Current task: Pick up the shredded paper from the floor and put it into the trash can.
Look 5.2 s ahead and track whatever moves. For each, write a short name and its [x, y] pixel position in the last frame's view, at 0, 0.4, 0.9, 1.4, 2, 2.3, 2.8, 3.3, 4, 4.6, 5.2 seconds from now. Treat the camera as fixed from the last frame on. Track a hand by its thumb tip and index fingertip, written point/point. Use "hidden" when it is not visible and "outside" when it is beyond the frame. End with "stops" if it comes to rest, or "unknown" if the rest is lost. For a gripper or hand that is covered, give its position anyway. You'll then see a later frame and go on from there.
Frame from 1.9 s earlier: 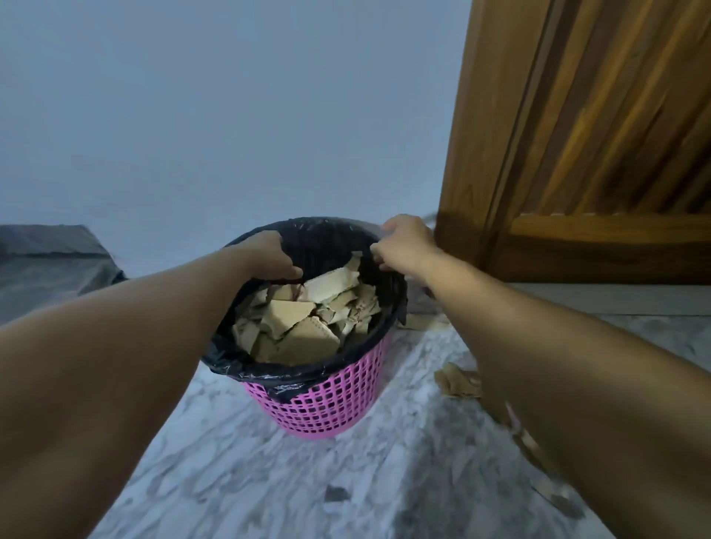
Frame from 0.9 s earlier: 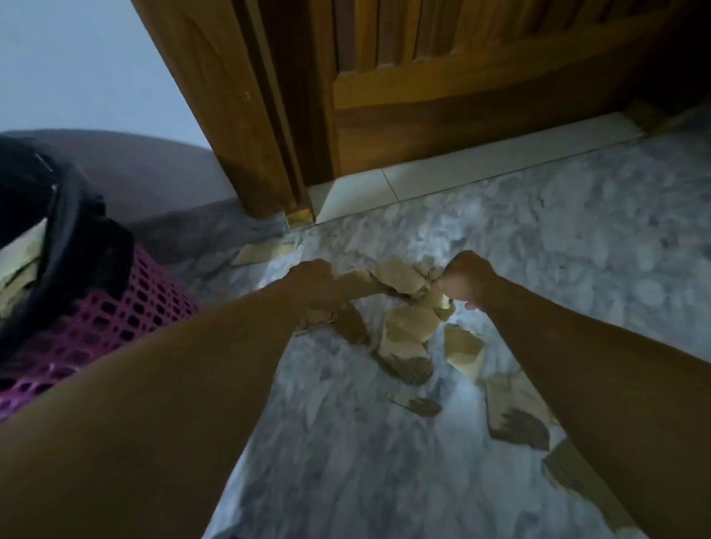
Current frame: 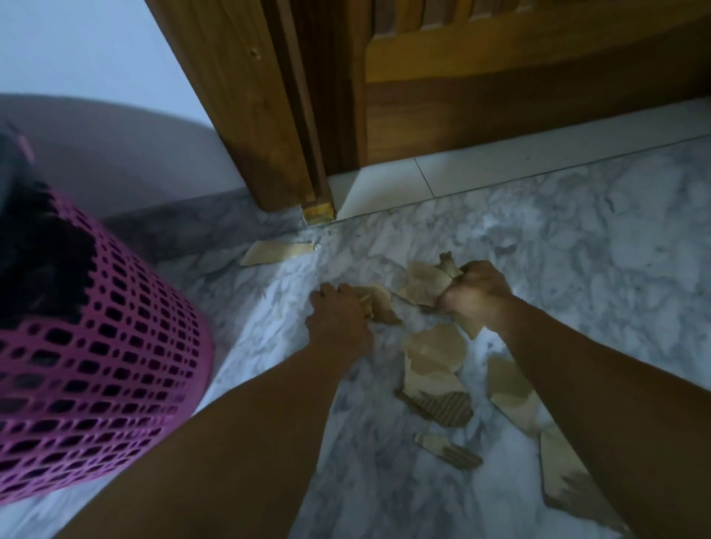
handful of torn cardboard scraps: [370, 303] [333, 283] [290, 259] [353, 278] [387, 305] [374, 289] [208, 96] outside outside hidden hidden
bunch of torn cardboard scraps: [435, 289] [423, 312] [407, 340] [429, 330] [416, 391] [415, 394] [387, 256] outside outside stops
small cardboard scrap: hidden hidden hidden hidden hidden hidden hidden hidden [225, 368] [225, 368] [259, 340]

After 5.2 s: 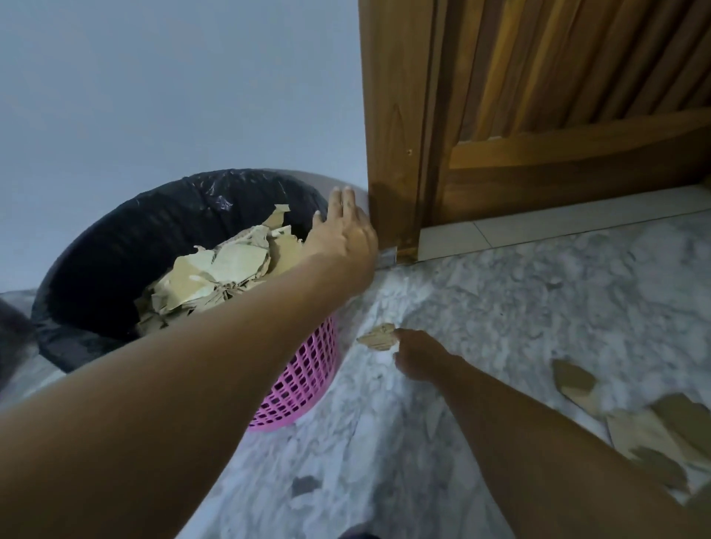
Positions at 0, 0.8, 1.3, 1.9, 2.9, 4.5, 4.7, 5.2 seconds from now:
pink trash can with black liner: [211, 295] [211, 295] [239, 306] [371, 293] [498, 259] [604, 305] stops
small cardboard scrap: [379, 337] [394, 299] [571, 210] stops
stack of torn cardboard pieces: [659, 433] [659, 433] [659, 433] [659, 433] [659, 433] [661, 434] [664, 434] [681, 436]
left hand: [354, 245]/[354, 197] [372, 215]/[353, 186] [128, 297]/[73, 280] [254, 279]/[244, 270] [506, 199]/[454, 182] [644, 442]/[619, 389] [654, 426]/[627, 385] [688, 459]/[665, 395]
right hand: [398, 352]/[395, 334] [395, 289]/[400, 302] [275, 181]/[296, 174] [510, 246]/[509, 239] [695, 242]/[686, 257] outside outside outside

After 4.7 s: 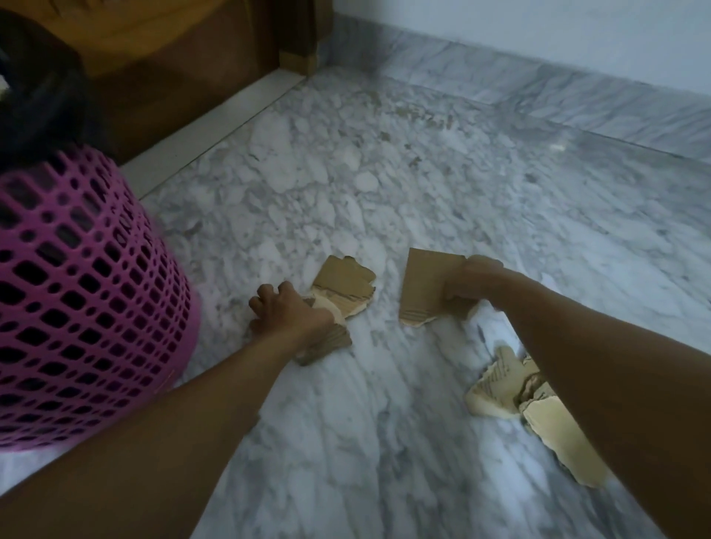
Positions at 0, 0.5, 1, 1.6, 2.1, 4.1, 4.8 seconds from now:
pink trash can with black liner: [78, 261] [78, 261] [78, 261] [78, 261] [78, 261] [146, 184] [598, 153]
stack of torn cardboard pieces: [331, 311] [342, 301] [312, 308] [245, 393] [248, 406] [556, 99] [556, 99]
large flat cardboard piece: [433, 287] [434, 289] [403, 282] [340, 304] [335, 320] [683, 109] [683, 109]
left hand: [321, 311]/[292, 288] [356, 317]/[320, 274] [344, 322]/[307, 292] [257, 420]/[229, 383] [255, 423]/[222, 408] outside [496, 71]/[463, 53]
right hand: [445, 293]/[467, 276] [417, 292]/[461, 279] [395, 288]/[424, 268] [330, 301]/[361, 275] [318, 343]/[349, 316] [324, 89]/[339, 71] outside

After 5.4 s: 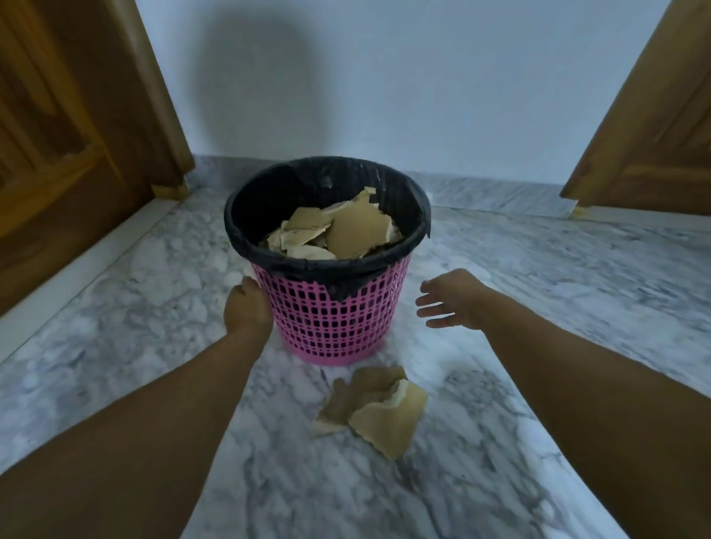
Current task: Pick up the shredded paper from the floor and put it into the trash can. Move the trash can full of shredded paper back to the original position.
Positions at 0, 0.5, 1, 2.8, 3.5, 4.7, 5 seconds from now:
pink trash can with black liner: [330, 259] [330, 259] [330, 259] [330, 259] [330, 259] [350, 281] [352, 295]
ragged brown cardboard piece: [350, 398] [362, 389] [376, 381] [219, 315] [302, 213] [307, 292] [307, 292]
tan cardboard piece with pale torn edge: [390, 418] [387, 422] [416, 429] [428, 325] [351, 213] [333, 290] [333, 290]
left hand: [245, 277]/[266, 294] [351, 401]/[336, 388] [364, 392]/[355, 385] [211, 362]/[192, 335] [300, 230]/[286, 223] [295, 313]/[226, 253] [324, 366]/[327, 262]
right hand: [422, 289]/[422, 297] [396, 413]/[412, 379] [430, 427]/[438, 391] [425, 302]/[439, 292] [367, 228]/[366, 207] [444, 340]/[485, 315] [405, 333]/[387, 258]

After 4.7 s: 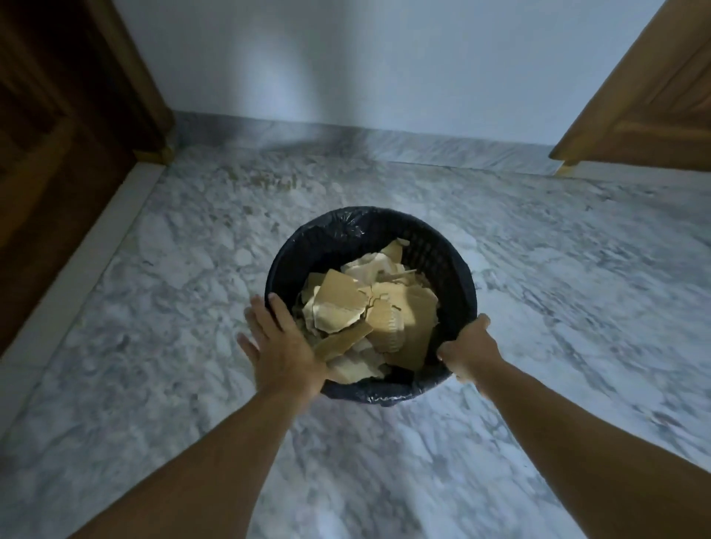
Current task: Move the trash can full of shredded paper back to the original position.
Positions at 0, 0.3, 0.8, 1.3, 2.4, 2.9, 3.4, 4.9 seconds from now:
pink trash can with black liner: [371, 304] [372, 313] [372, 313] [372, 313] [531, 291] outside hidden hidden
left hand: [333, 341]/[270, 293] [357, 376]/[350, 288] [352, 381]/[349, 298] [358, 354]/[327, 272] [360, 284]/[323, 241] outside/[692, 245] unknown
right hand: [445, 353]/[475, 327] [415, 345]/[400, 282] [400, 333]/[382, 287] [424, 301]/[421, 257] outside unknown

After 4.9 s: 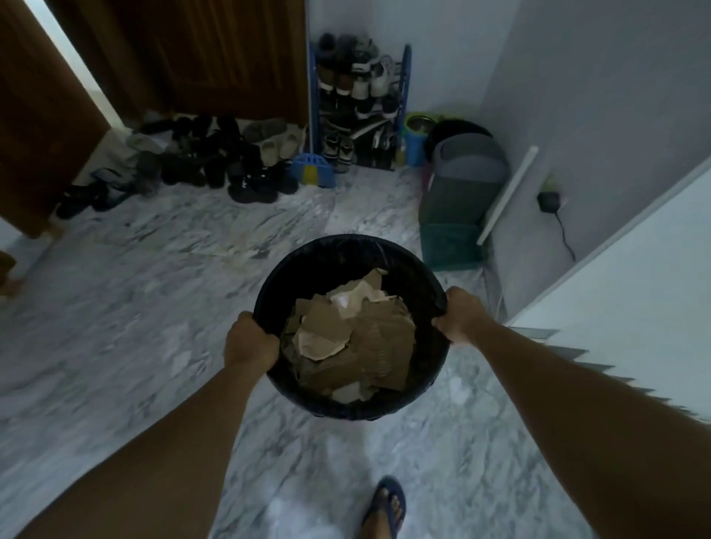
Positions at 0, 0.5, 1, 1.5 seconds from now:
pink trash can with black liner: [352, 327] [431, 244] [462, 245] [473, 266]
left hand: [266, 337]/[257, 326] [375, 240]/[365, 237] [419, 244]/[416, 241] [436, 273]/[431, 264]
right hand: [435, 320]/[445, 306] [494, 238]/[504, 231] [512, 245]/[513, 244] [513, 264]/[520, 259]

